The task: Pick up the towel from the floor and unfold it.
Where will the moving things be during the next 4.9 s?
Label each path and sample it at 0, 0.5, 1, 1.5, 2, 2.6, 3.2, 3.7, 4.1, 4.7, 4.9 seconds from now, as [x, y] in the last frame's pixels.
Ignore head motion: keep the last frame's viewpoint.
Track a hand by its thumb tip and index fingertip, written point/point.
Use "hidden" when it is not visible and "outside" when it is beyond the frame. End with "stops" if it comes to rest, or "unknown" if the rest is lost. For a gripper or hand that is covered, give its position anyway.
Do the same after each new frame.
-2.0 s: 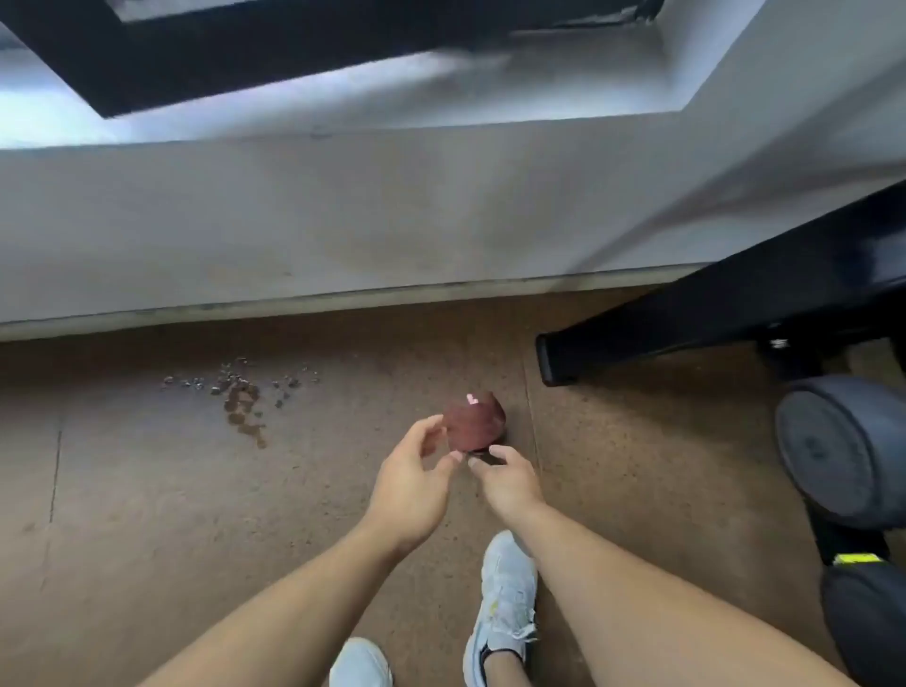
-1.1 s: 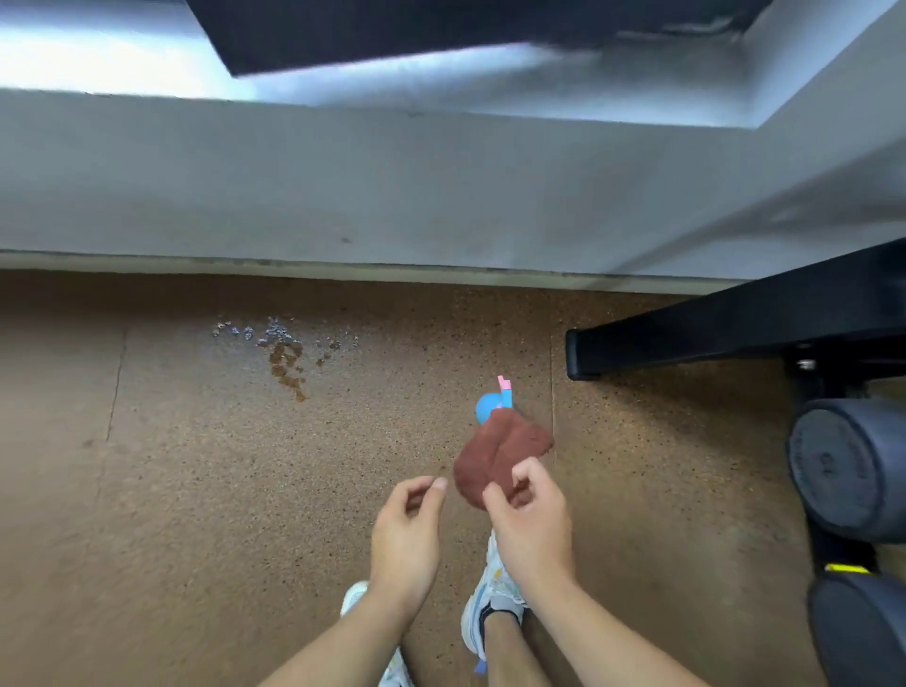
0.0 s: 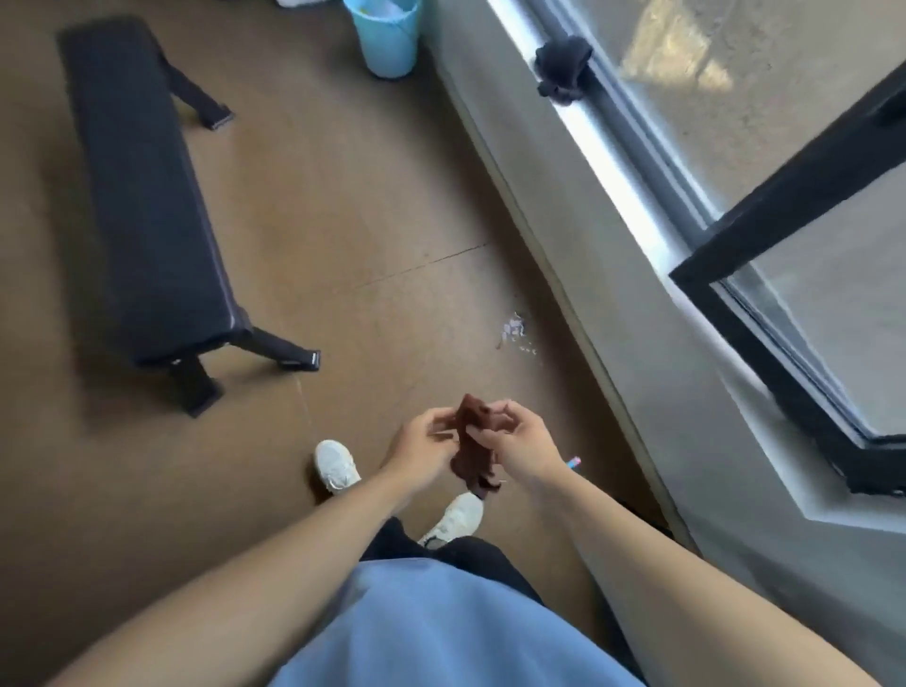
brown towel: [474, 446] [127, 548] outside outside outside outside outside outside outside outside outside
left hand: [460, 452]/[460, 417] [208, 495]/[219, 485] outside outside outside outside outside outside outside outside outside
right hand: [472, 437]/[479, 425] [246, 488]/[236, 476] [17, 556]/[36, 535] outside outside outside outside outside outside outside outside

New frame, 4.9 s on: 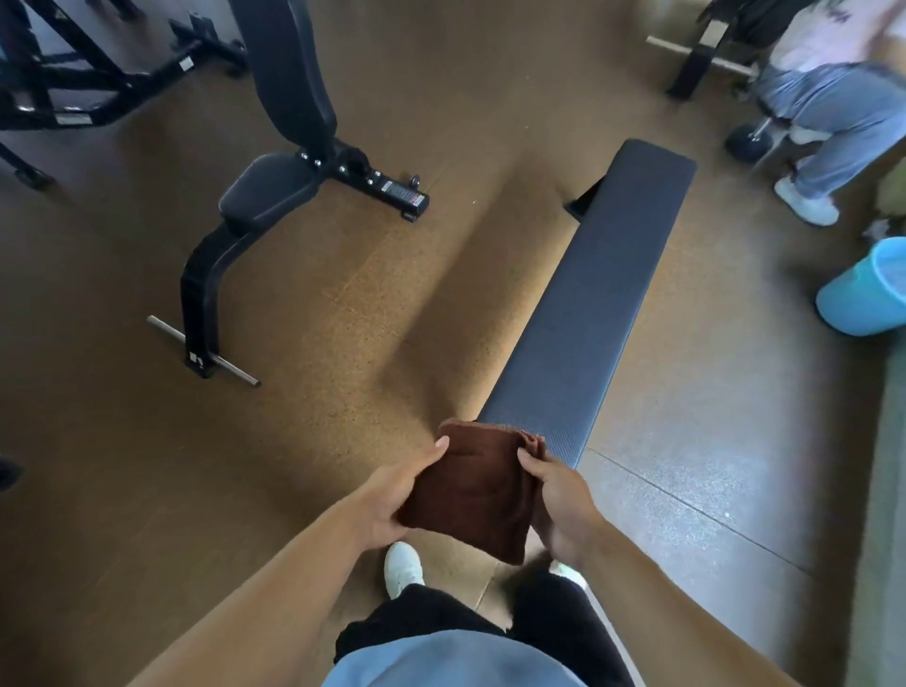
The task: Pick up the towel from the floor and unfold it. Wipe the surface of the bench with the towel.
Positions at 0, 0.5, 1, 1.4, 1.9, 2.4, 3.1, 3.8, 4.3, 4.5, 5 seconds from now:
brown towel: [476, 489] [581, 447] [529, 418] [522, 422] [512, 392] [515, 408] [581, 274] [546, 447] [538, 391] [550, 314] [593, 255]
left hand: [454, 451]/[464, 468] [548, 400]/[536, 409] [505, 435]/[494, 417] [496, 426]/[485, 409] [489, 435]/[469, 422] [507, 418]/[491, 397] [528, 372]/[497, 363] [517, 404]/[488, 398] [537, 379]/[506, 381] [555, 336]/[525, 339] [567, 315]/[534, 317]
right hand: [518, 455]/[505, 446] [582, 430]/[576, 429] [532, 421]/[526, 410] [506, 437]/[500, 411] [495, 412]/[490, 390] [512, 428]/[497, 406] [573, 282]/[575, 261] [556, 471]/[527, 454] [549, 408]/[524, 396] [557, 323]/[536, 311] [593, 265]/[583, 247]

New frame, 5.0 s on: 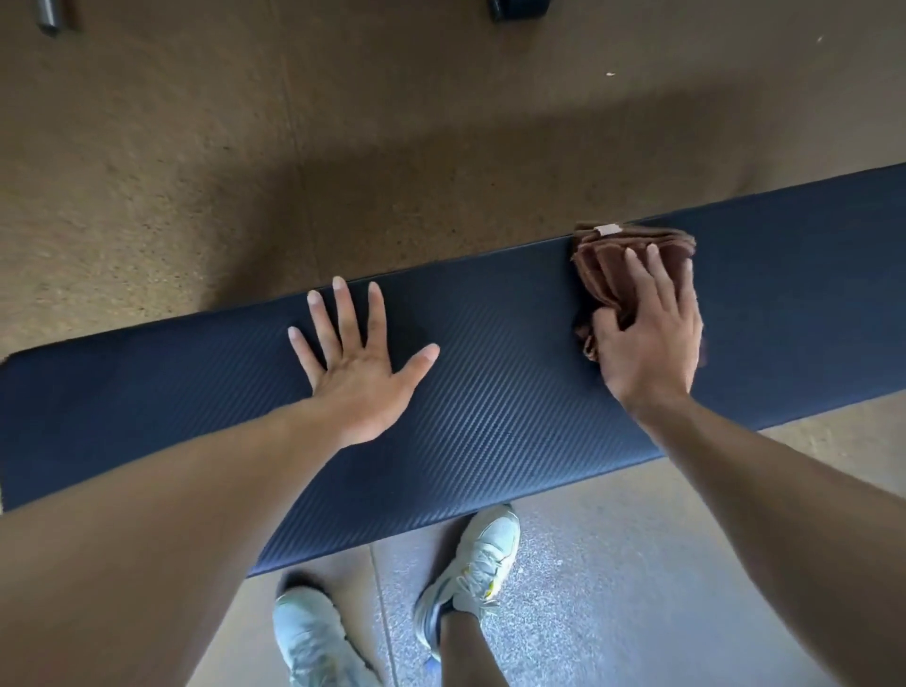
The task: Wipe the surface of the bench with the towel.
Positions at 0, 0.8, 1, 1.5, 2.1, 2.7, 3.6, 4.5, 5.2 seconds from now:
brown towel: [634, 286] [377, 450] [517, 360] [818, 221] [727, 246] [592, 430] outside outside [547, 343]
left hand: [430, 344]/[373, 286] [334, 485]/[311, 403] [501, 430]/[456, 361] [648, 292]/[567, 231] [655, 269]/[568, 234] [641, 259]/[572, 233] [838, 284]/[783, 238] [672, 428]/[625, 377] [547, 464]/[494, 417]
right hand: [609, 306]/[635, 251] [354, 497]/[334, 430] [517, 403]/[502, 336] [798, 247]/[816, 183] [701, 264]/[695, 217] [583, 480]/[552, 425] outside [877, 325]/[902, 282] [571, 369]/[534, 325]

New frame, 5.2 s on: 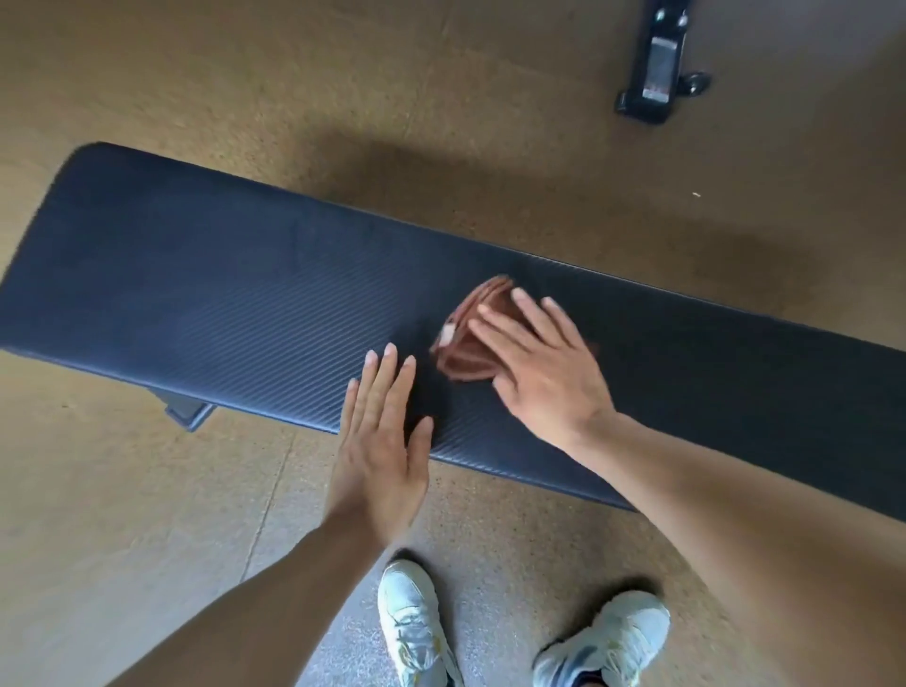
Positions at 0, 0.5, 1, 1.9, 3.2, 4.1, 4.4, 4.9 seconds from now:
brown towel: [488, 333] [317, 307] [351, 215] [686, 370] outside [900, 535] [876, 532] outside
left hand: [423, 415]/[404, 357] [290, 359]/[266, 313] [244, 396]/[219, 347] [680, 499]/[644, 456] outside [846, 578]/[852, 576] [886, 566]/[870, 572] outside
right hand: [498, 366]/[485, 312] [297, 352]/[276, 304] [322, 214]/[329, 179] [688, 425]/[664, 362] outside outside/[880, 517] outside outside

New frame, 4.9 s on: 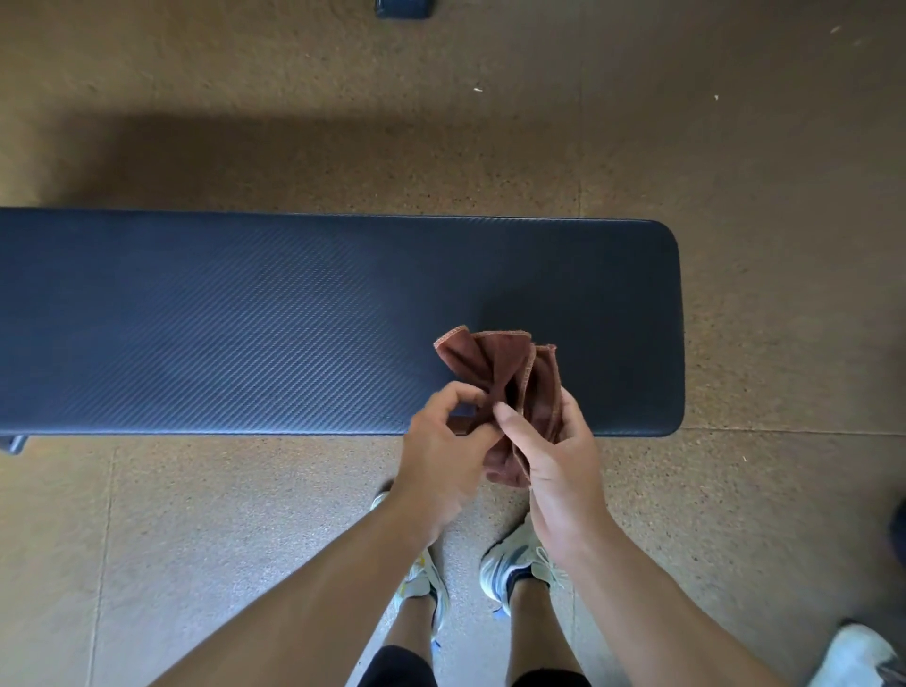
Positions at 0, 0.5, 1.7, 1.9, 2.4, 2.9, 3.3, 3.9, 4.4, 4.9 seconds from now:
brown towel: [507, 390] [599, 394] [388, 369] [403, 318] [369, 375] [430, 302] [510, 308] [646, 349] [582, 368] [387, 345]
left hand: [505, 419]/[498, 410] [483, 428]/[463, 425] [358, 384]/[362, 404] [327, 389]/[331, 410] [292, 346]/[290, 357] [398, 345]/[377, 322] [502, 310]/[471, 287] [566, 339]/[538, 308] [553, 356]/[529, 324] [320, 357]/[319, 335]
right hand: [496, 409]/[510, 389] [687, 380]/[698, 343] [366, 428]/[342, 389] [387, 326]/[381, 285] [336, 416]/[320, 378] [407, 326]/[394, 294] [497, 327]/[476, 292] [648, 351]/[664, 320] [560, 413]/[545, 373] [349, 384]/[349, 340]

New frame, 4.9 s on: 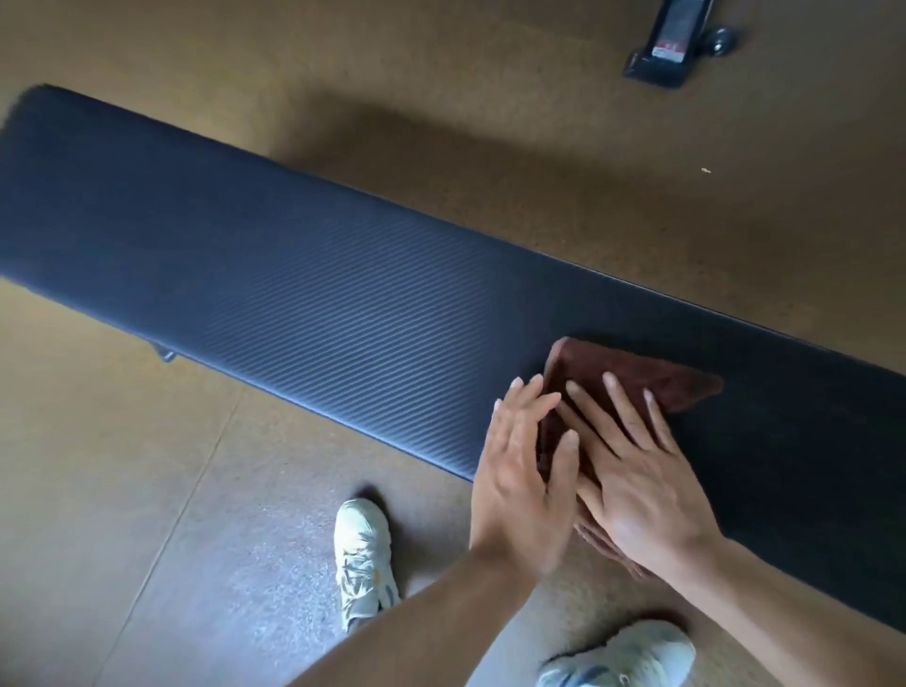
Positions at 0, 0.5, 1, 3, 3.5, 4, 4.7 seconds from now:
brown towel: [616, 432] [332, 249] [225, 274] hidden [333, 290] [385, 237] [81, 135]
left hand: [567, 429]/[554, 396] [243, 348]/[246, 321] [168, 337]/[164, 305] [562, 450]/[547, 404] [193, 336]/[194, 306] [179, 177]/[183, 157] outside
right hand: [564, 460]/[562, 405] [284, 255]/[309, 213] [191, 294]/[188, 252] unknown

